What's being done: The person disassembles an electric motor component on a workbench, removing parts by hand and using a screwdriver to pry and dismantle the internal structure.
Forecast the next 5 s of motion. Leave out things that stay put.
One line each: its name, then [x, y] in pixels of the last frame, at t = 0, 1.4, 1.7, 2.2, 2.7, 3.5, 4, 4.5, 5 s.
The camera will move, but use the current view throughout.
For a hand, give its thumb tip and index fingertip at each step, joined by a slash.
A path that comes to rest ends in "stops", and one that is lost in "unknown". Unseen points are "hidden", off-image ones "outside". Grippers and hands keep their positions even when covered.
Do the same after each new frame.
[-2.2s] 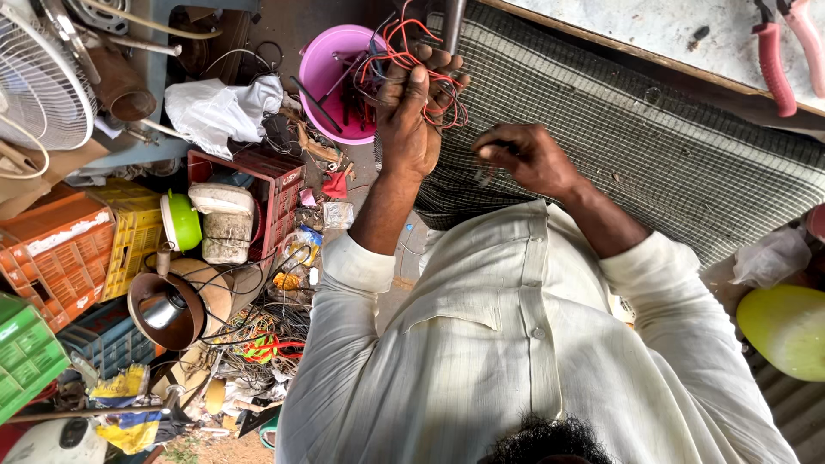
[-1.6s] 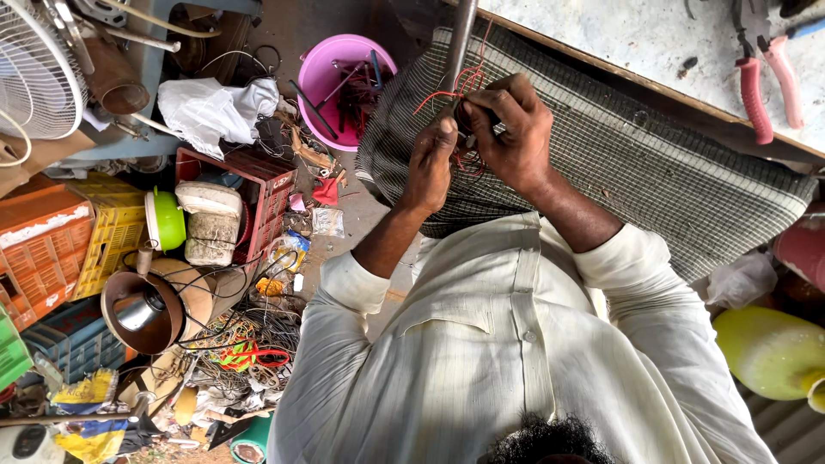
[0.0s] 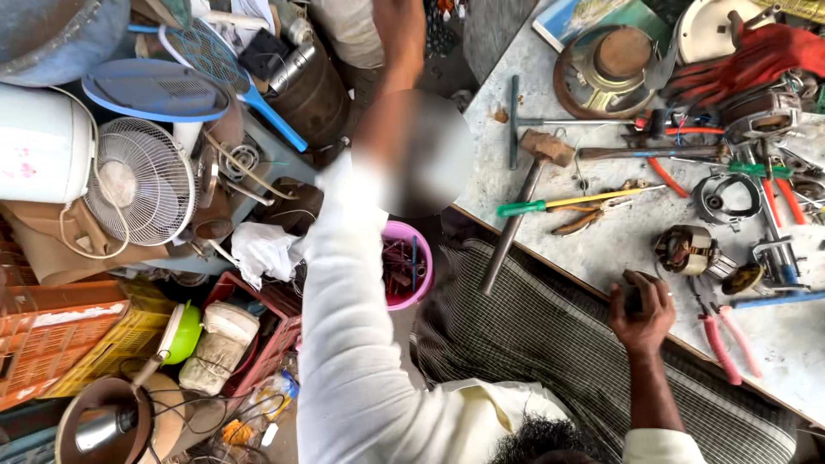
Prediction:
motor stator with laminated core: [685, 249] [685, 249] [685, 249] [669, 263] [641, 253] [614, 255] [610, 255] [606, 263] [625, 264]
motor rotor with fan disc: [728, 269] [728, 269] [728, 269] [728, 269] [728, 269] [728, 269] [736, 281] [745, 294] [754, 309]
left hand: [433, 8]/outside [533, 283]/[530, 266] [592, 318]/[590, 297] [673, 304]/[687, 232] [654, 293]/[658, 232] [625, 291]/[631, 236] [621, 288]/[626, 235] [617, 296]/[623, 244] [640, 309]/[646, 245]
right hand: [616, 283]/[628, 273] [706, 351]/[746, 353] [695, 353]/[735, 350] [705, 342]/[747, 340] [708, 339]/[749, 338] [719, 347]/[753, 338] [696, 319]/[728, 307] unknown

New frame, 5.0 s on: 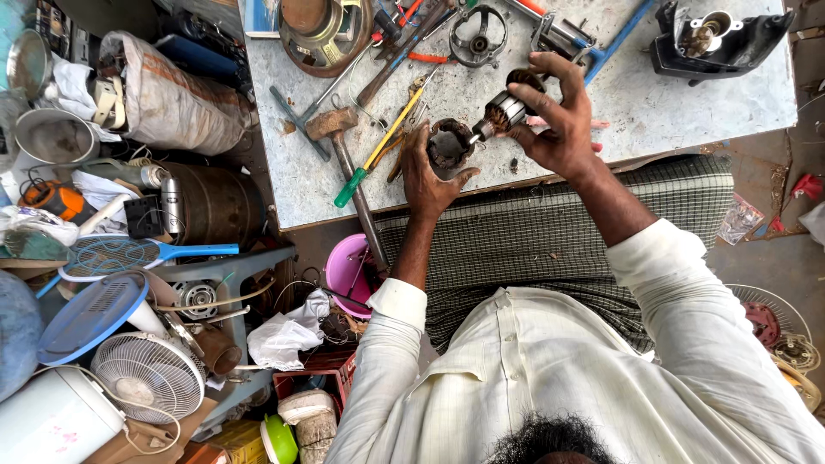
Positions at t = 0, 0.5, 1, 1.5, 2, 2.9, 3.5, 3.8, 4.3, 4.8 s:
motor stator with laminated core: [449, 144] [433, 137] [433, 137] [433, 137] [433, 137] [433, 137] [433, 137] [433, 137] [433, 137] [438, 149]
motor rotor with fan disc: [507, 108] [490, 155] [479, 159] [468, 163] [470, 158] outside outside outside hidden hidden
left hand: [479, 169]/[425, 127] [496, 183]/[461, 134] [480, 185]/[456, 145] [480, 184]/[432, 136] [479, 183]/[446, 138] outside outside outside [351, 182]/[344, 169] [462, 174]/[410, 125]
right hand: [496, 128]/[508, 90] [491, 162]/[484, 146] [500, 201]/[519, 114] [491, 187]/[497, 143] [507, 171]/[486, 172] [569, 112]/[587, 89] [573, 113]/[591, 92] [569, 113]/[584, 94] [566, 118]/[583, 98] [582, 134]/[597, 107]

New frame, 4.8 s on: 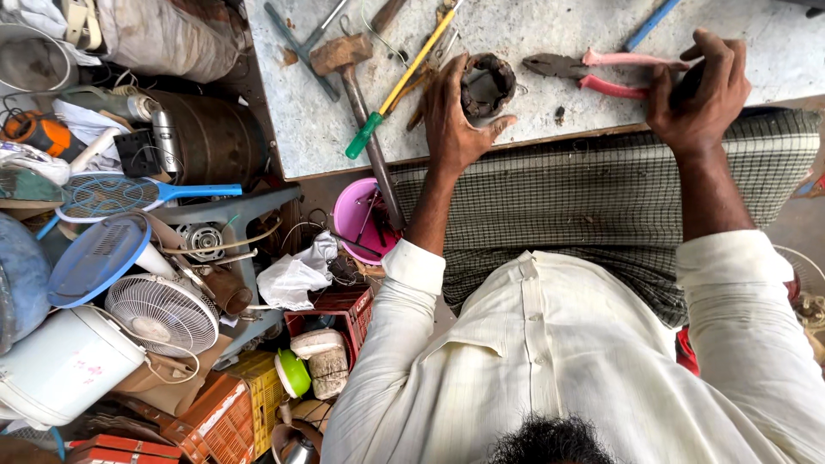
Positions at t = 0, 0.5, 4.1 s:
left hand: [516, 120]/[461, 57] [509, 111]/[472, 59] [489, 83]/[445, 49]

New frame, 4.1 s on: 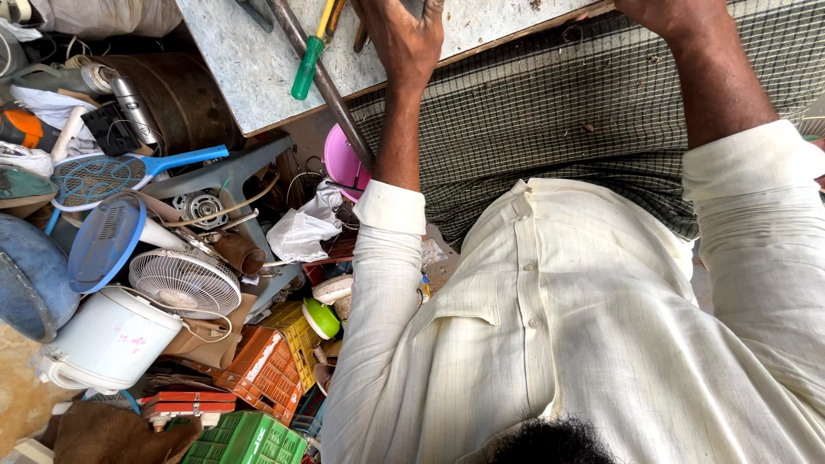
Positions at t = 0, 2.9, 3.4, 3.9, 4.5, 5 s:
metal motor end bracket: hidden [505, 14] [527, 3] [487, 4] outside outside
yellow screwdriver with green handle: [324, 23] [324, 23] [324, 23] outside outside outside
left hand: [443, 0]/outside [516, 28]/outside [516, 21]/outside [510, 50]/outside [510, 40]/outside [533, 31]/outside

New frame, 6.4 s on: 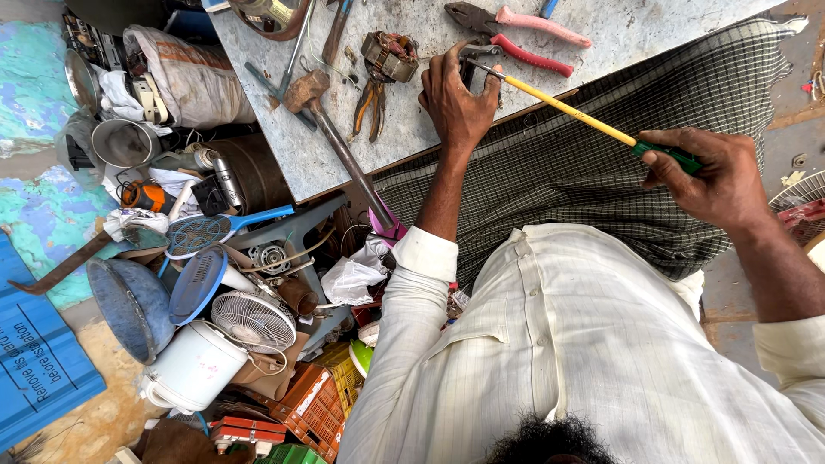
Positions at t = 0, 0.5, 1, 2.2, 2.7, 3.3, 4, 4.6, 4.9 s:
yellow screwdriver with green handle: [588, 120] [588, 119] [595, 105] [589, 86] [596, 82] [620, 71] [623, 40] [636, 22] [649, 10]
left hand: [503, 72]/[465, 46] [504, 74]/[466, 46] [502, 80]/[468, 44] [487, 110]/[456, 44] [488, 110]/[458, 39] [505, 102]/[459, 50] [514, 92]/[456, 42] [518, 86]/[456, 42] [519, 84]/[455, 41]
right hand: [646, 156]/[643, 135] [648, 157]/[644, 139] [663, 134]/[657, 117] [673, 127]/[635, 101] [682, 125]/[655, 88] [691, 98]/[703, 78] [695, 58]/[730, 34] [681, 37]/[696, 17] [679, 16]/[696, 7]

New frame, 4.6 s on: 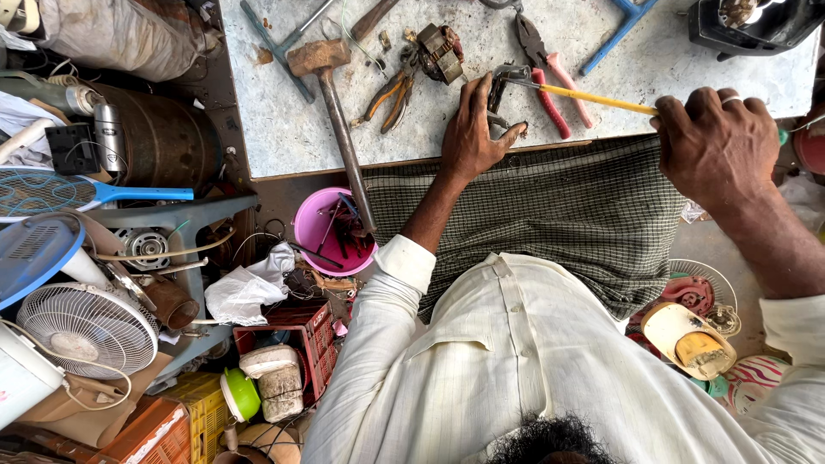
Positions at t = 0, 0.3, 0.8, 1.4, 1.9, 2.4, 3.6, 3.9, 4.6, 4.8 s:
yellow screwdriver with green handle: [632, 107] [644, 101] [648, 99] [651, 101] [649, 93] [673, 96] [624, 142] [620, 155] [617, 137] [618, 136]
left hand: [524, 128]/[486, 72] [524, 127]/[486, 70] [526, 126]/[485, 70] [527, 126]/[488, 71] [525, 122]/[486, 71] [526, 115]/[482, 67] [514, 115]/[483, 70] stops
right hand: [666, 126]/[675, 116] [668, 111]/[679, 109] [644, 111]/[663, 108] [646, 100]/[645, 104] [651, 104]/[646, 101] [674, 100]/[675, 97] [622, 185]/[641, 161] [652, 195]/[663, 169] [644, 176]/[654, 152] [646, 174]/[654, 151]

